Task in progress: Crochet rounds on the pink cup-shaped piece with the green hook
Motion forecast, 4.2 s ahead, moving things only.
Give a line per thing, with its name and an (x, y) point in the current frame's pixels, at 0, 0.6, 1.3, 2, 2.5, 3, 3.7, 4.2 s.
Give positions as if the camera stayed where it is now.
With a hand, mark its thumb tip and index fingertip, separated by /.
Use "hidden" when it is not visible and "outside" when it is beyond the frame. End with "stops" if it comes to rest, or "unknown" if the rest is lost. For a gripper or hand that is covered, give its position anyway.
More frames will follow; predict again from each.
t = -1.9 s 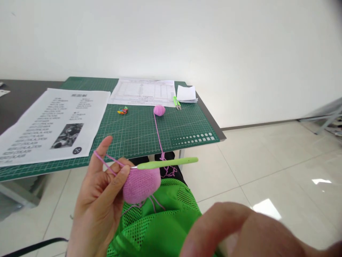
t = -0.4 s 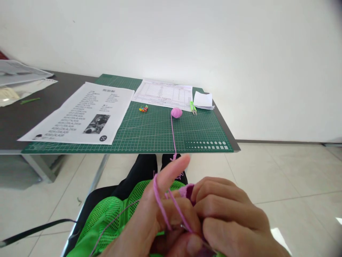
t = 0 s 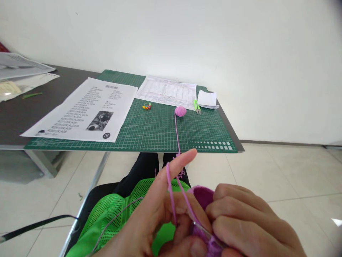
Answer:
pink cup-shaped crochet piece: (204, 214) (202, 215) (205, 218) (206, 217) (210, 222) (208, 224) (207, 222) (212, 220)
green crochet hook: hidden hidden (220, 225) (227, 225) (233, 247) (244, 235) (242, 230) (227, 220)
left hand: (212, 245)/(191, 157) (209, 224)/(181, 148) (205, 213)/(184, 145) (208, 212)/(190, 145) (213, 216)/(187, 147) (216, 227)/(194, 152) (216, 224)/(193, 150) (214, 219)/(194, 150)

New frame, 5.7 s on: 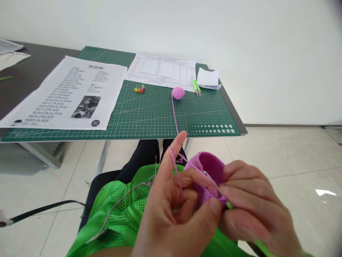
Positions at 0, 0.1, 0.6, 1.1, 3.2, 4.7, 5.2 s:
pink cup-shaped crochet piece: (206, 178) (212, 182) (230, 225) (219, 215) (210, 205) (197, 180) (212, 211)
green crochet hook: (230, 205) (237, 218) (263, 251) (249, 219) (260, 223) (217, 204) (245, 225)
left hand: (221, 190)/(184, 134) (231, 201)/(199, 138) (238, 237)/(216, 150) (234, 216)/(207, 143) (207, 202)/(171, 132) (202, 183)/(165, 138) (209, 193)/(176, 138)
right hand: (220, 199)/(220, 206) (221, 220)/(215, 208) outside/(248, 236) (215, 222)/(204, 205) (218, 201)/(213, 212) (224, 224)/(201, 203) (233, 220)/(222, 214)

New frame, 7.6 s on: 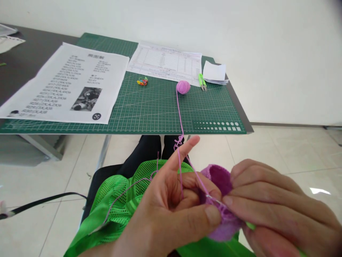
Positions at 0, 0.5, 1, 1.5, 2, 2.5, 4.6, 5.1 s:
pink cup-shaped crochet piece: (220, 202) (232, 225) (216, 196) (217, 195) (217, 179) (222, 195) hidden hidden
green crochet hook: (250, 225) (254, 218) (258, 211) (263, 211) (287, 201) (286, 204) hidden hidden
left hand: (226, 209)/(197, 140) (240, 223)/(209, 146) (225, 204)/(202, 141) (194, 168)/(204, 154) (182, 181)/(201, 174) (167, 162)/(168, 139) (5, 90)/(19, 130) (110, 136)/(114, 113)

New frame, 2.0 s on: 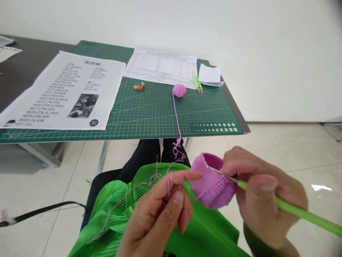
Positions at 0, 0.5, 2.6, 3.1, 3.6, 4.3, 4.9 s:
pink cup-shaped crochet piece: (213, 182) (218, 198) hidden hidden (286, 185) (198, 219) (214, 211)
green crochet hook: (278, 202) (278, 205) hidden hidden (325, 168) (237, 203) (249, 194)
left hand: (179, 185)/(197, 178) (163, 167)/(165, 144) (1, 104)/(15, 141) (107, 142)/(111, 120) (148, 183)/(152, 202) (149, 153)/(158, 157) (152, 150)/(159, 143)
right hand: (257, 181)/(226, 185) (219, 173)/(229, 206) unknown

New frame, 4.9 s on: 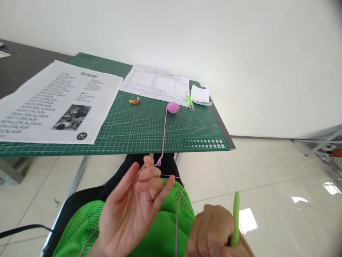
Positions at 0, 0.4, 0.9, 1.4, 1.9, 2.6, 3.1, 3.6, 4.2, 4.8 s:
pink cup-shaped crochet piece: (206, 236) (216, 229) (203, 227) (196, 221) (196, 220) (200, 215) (202, 225) (200, 215) (195, 217) (193, 215)
green crochet hook: (237, 216) (243, 210) (237, 212) (244, 235) (236, 240) (236, 246) (242, 245) (252, 237) (245, 216) (246, 227)
left hand: (145, 169)/(153, 162) (172, 220)/outside (147, 203)/(166, 186) (177, 197)/(182, 187) (201, 220)/(194, 185) (204, 221)/(200, 186) (200, 224)/(200, 188) (188, 212)/(192, 179) (180, 215)/(175, 173) (176, 220)/(169, 184)

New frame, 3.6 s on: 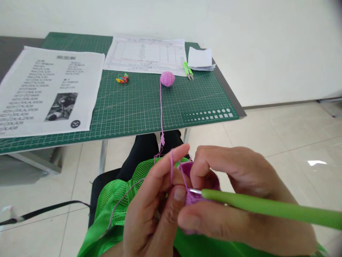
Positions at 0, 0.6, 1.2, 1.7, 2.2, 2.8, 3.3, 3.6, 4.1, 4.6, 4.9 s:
pink cup-shaped crochet piece: (198, 186) (192, 188) (189, 187) (192, 192) (164, 174) (134, 171) (129, 170) (119, 158) (114, 148) (111, 144) (108, 144)
green crochet hook: (262, 205) (253, 183) (255, 194) (255, 194) (204, 147) (154, 132) (150, 129) (138, 115) (129, 104) (124, 102) (120, 103)
bunch of colorful stitch markers: (122, 79) (122, 79) (122, 79) (122, 79) (122, 79) (122, 79) (130, 88) (137, 91) (143, 97) (146, 98) (146, 98)
left hand: (185, 184)/(185, 149) (175, 188)/(160, 145) (170, 193)/(154, 157) (177, 185)/(166, 146) (147, 153)/(135, 126) (104, 150)/(101, 128) (95, 148)/(99, 124) (83, 135)/(87, 114) (78, 127)/(80, 107) (76, 124)/(76, 106) (75, 125)/(74, 106)
right hand: (171, 210)/(206, 209) (182, 194)/(188, 204) (184, 194)/(191, 214) (184, 190)/(195, 201) (206, 107)/(203, 108) (114, 80)/(114, 72) (124, 85)/(124, 78) (128, 85)/(130, 78) (134, 95)/(135, 90) (142, 97)/(142, 92) (142, 98)/(142, 93)

